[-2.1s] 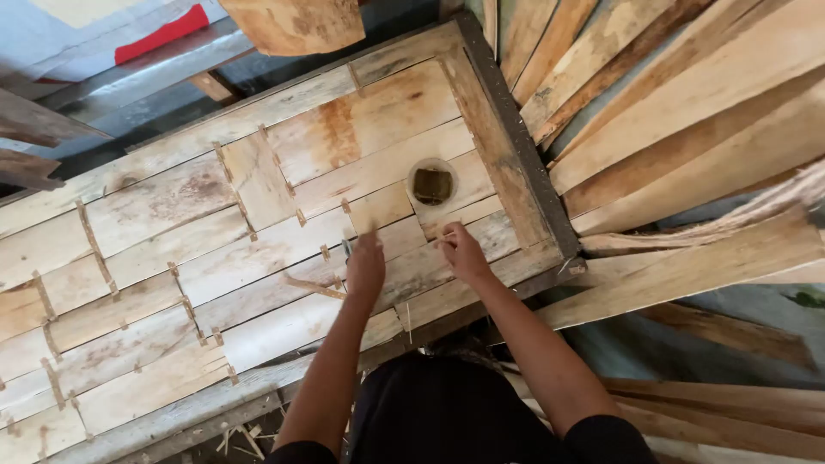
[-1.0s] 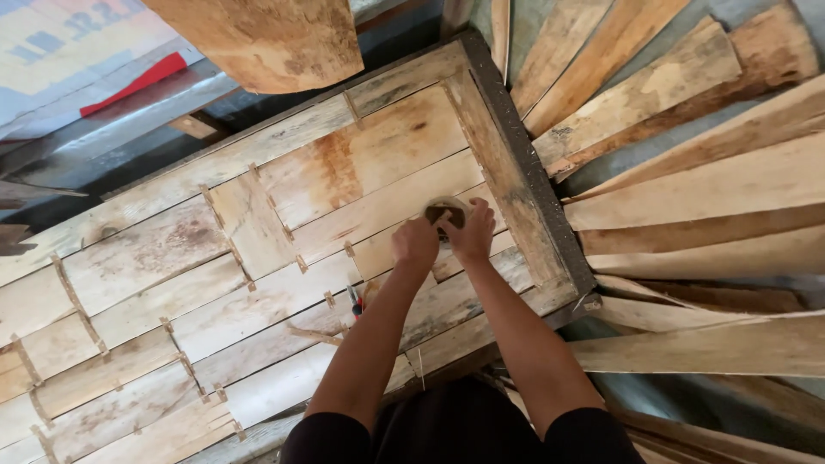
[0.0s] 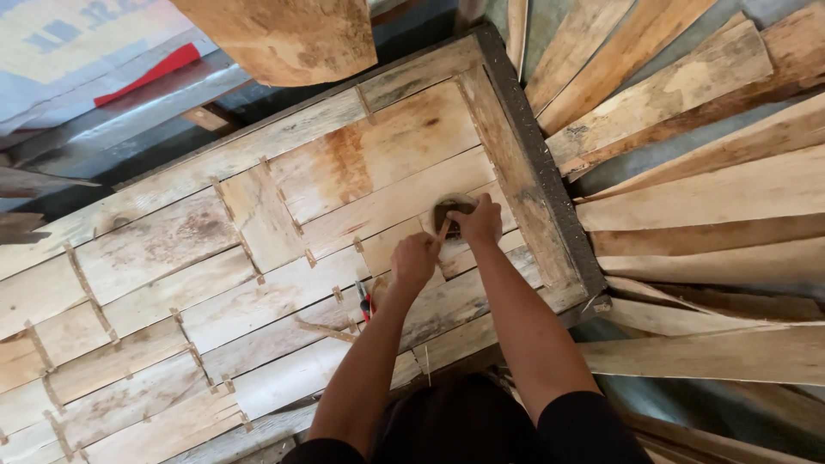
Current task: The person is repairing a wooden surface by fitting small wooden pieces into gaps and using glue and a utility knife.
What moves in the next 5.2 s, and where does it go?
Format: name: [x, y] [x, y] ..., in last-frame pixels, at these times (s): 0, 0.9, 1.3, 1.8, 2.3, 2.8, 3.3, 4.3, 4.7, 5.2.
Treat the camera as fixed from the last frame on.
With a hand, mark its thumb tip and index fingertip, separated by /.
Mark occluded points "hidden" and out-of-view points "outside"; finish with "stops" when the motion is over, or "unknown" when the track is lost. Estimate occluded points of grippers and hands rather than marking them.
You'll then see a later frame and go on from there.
short strip of brown paper tape: [443, 231] [498, 294] [528, 315] [551, 323] [553, 319] [553, 324] [560, 315] [565, 311] stops
left hand: [439, 240]/[436, 246] [487, 306]/[478, 308] [512, 324]/[504, 325] [538, 331]/[529, 333] [539, 325]/[533, 326] [541, 327]/[534, 331] [555, 330]/[548, 333] [560, 329]/[556, 331] stops
right hand: [447, 215]/[476, 203] [514, 281]/[516, 279] [552, 306]/[550, 304] [573, 309]/[576, 307] [577, 309]/[575, 310] [574, 312]/[574, 312] [580, 292]/[581, 288] [567, 282]/[587, 278] [565, 289]/[586, 279] [564, 300]/[586, 292]

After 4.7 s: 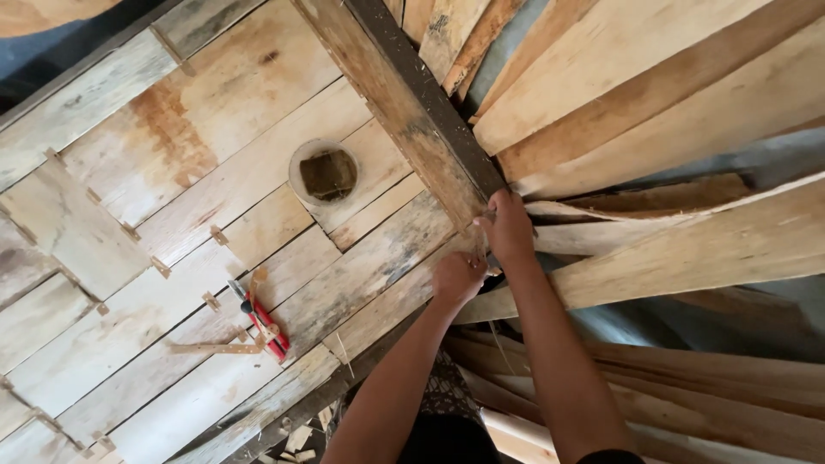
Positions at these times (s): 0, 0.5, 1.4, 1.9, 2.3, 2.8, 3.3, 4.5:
short strip of brown paper tape: [481, 244] [485, 248] [439, 246] [402, 260] [382, 276] [355, 297] [332, 259] [234, 299]
left hand: [483, 264]/[478, 274] [485, 267]/[481, 276] [449, 266]/[444, 268] [411, 274]/[406, 273] [378, 282]/[376, 282] [364, 301]/[365, 296] [340, 286]/[345, 280] [211, 298]/[213, 296]
right hand: [475, 223]/[494, 205] [478, 235]/[498, 220] [489, 234]/[491, 212] [484, 254]/[486, 215] [476, 237]/[484, 206] [351, 301]/[355, 296] [328, 266]/[333, 239] [232, 260]/[233, 238]

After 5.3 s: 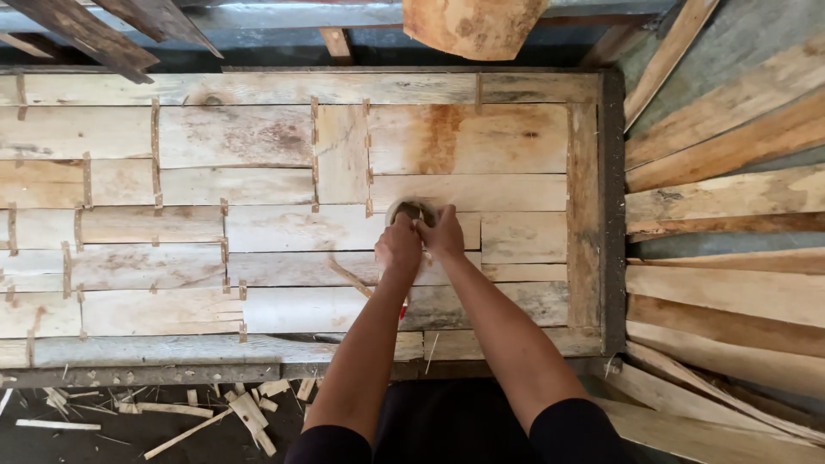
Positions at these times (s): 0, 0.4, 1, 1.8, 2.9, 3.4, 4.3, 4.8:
short strip of brown paper tape: [421, 218] [419, 218] [426, 245] [485, 265] [484, 241] [488, 237] stops
left hand: [414, 223]/[407, 228] [417, 235]/[410, 233] [415, 267]/[412, 259] [481, 285]/[475, 274] [490, 263]/[484, 261] [492, 256]/[488, 255] [488, 253]/[486, 253] [482, 247]/[475, 247]
right hand: [416, 220]/[441, 211] [415, 223]/[437, 213] [430, 210]/[447, 215] [501, 242]/[503, 242] [489, 221]/[491, 217] [491, 210]/[495, 207] [489, 209]/[495, 206] [489, 204]/[501, 203]

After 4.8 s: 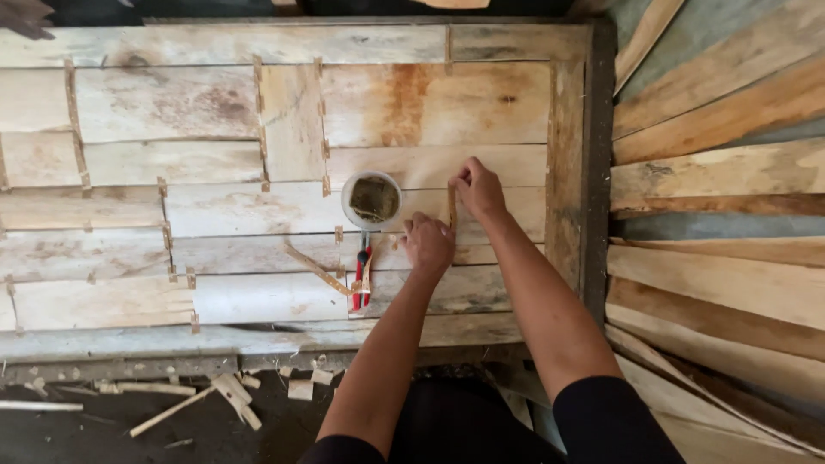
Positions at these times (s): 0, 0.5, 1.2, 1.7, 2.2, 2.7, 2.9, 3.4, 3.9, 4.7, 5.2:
round plastic cup with brown sponge: [373, 198] [373, 198] [373, 198] [373, 198] [373, 198] [373, 198] [378, 201] [475, 193] [498, 202] [495, 195] [495, 195]
short strip of brown paper tape: [452, 209] [450, 210] [438, 237] [430, 255] [430, 255] [430, 255] [430, 255] [378, 248] [395, 243] [459, 221] [506, 193]
left hand: [444, 228]/[437, 228] [449, 233]/[444, 235] [514, 266]/[507, 242] [442, 251]/[437, 244] [434, 267]/[430, 261] [411, 281]/[406, 279] [401, 284]/[396, 282] [364, 269]/[360, 270] [387, 267]/[384, 269] [458, 240]/[451, 249] [506, 206]/[484, 207]
right hand: [453, 181]/[465, 179] [449, 197]/[463, 185] [449, 196]/[463, 185] [451, 199]/[466, 183] [462, 213]/[462, 204] [419, 219]/[425, 211] [397, 213]/[405, 208] [490, 215]/[499, 214] [482, 230]/[490, 230] [484, 226]/[493, 217] [502, 198]/[539, 183]

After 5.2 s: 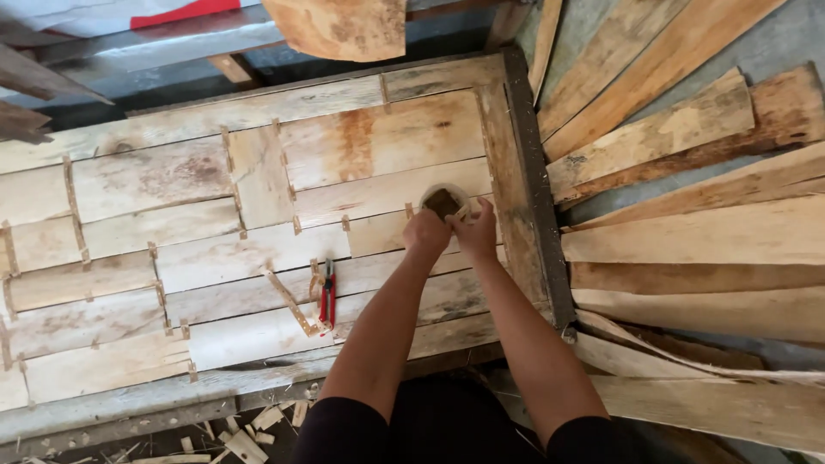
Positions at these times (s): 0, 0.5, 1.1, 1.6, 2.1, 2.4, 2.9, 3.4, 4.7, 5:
short strip of brown paper tape: [462, 213] [447, 215] [400, 259] [378, 277] [373, 272] stops
left hand: [453, 222]/[435, 226] [445, 222]/[430, 229] [388, 277]/[387, 285] [357, 300]/[355, 306] [353, 296]/[353, 301] [352, 294]/[355, 299] [352, 292]/[358, 299] [350, 293]/[357, 299] [350, 291]/[357, 298] [348, 286]/[356, 302]
right hand: [448, 216]/[479, 197] [441, 215]/[466, 207] [415, 237]/[416, 229] [364, 272]/[368, 268] [350, 267]/[358, 264] [351, 265]/[357, 262] [348, 264]/[355, 262] [349, 262]/[358, 259] [343, 273]/[357, 254] [345, 280]/[357, 254]

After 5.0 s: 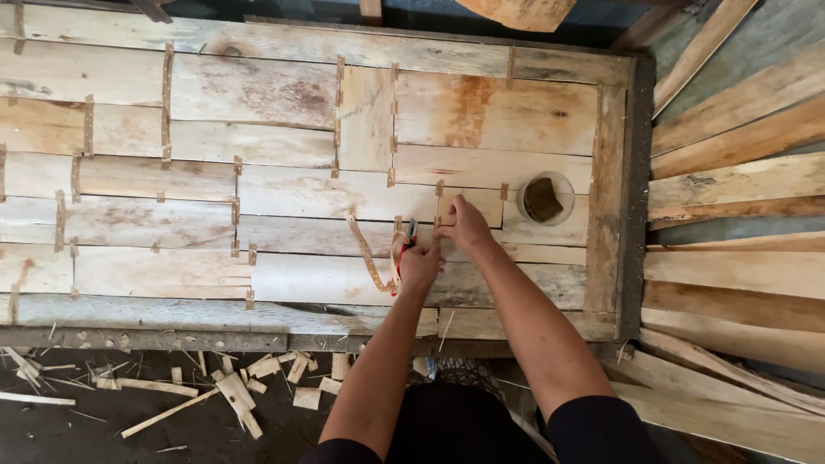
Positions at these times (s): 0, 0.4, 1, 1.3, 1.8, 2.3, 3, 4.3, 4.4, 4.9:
left hand: [438, 240]/[440, 258] [445, 245]/[441, 247] [468, 267]/[464, 263] [448, 267]/[442, 263] [446, 270]/[440, 263] [440, 254]/[434, 247] stops
right hand: [434, 234]/[454, 211] [431, 235]/[453, 210] [431, 233]/[452, 208] [439, 227]/[450, 209] [434, 224]/[455, 209] [432, 221]/[452, 209] [436, 230]/[455, 214] [429, 220]/[454, 201] [429, 220]/[453, 201] [432, 183]/[456, 206]

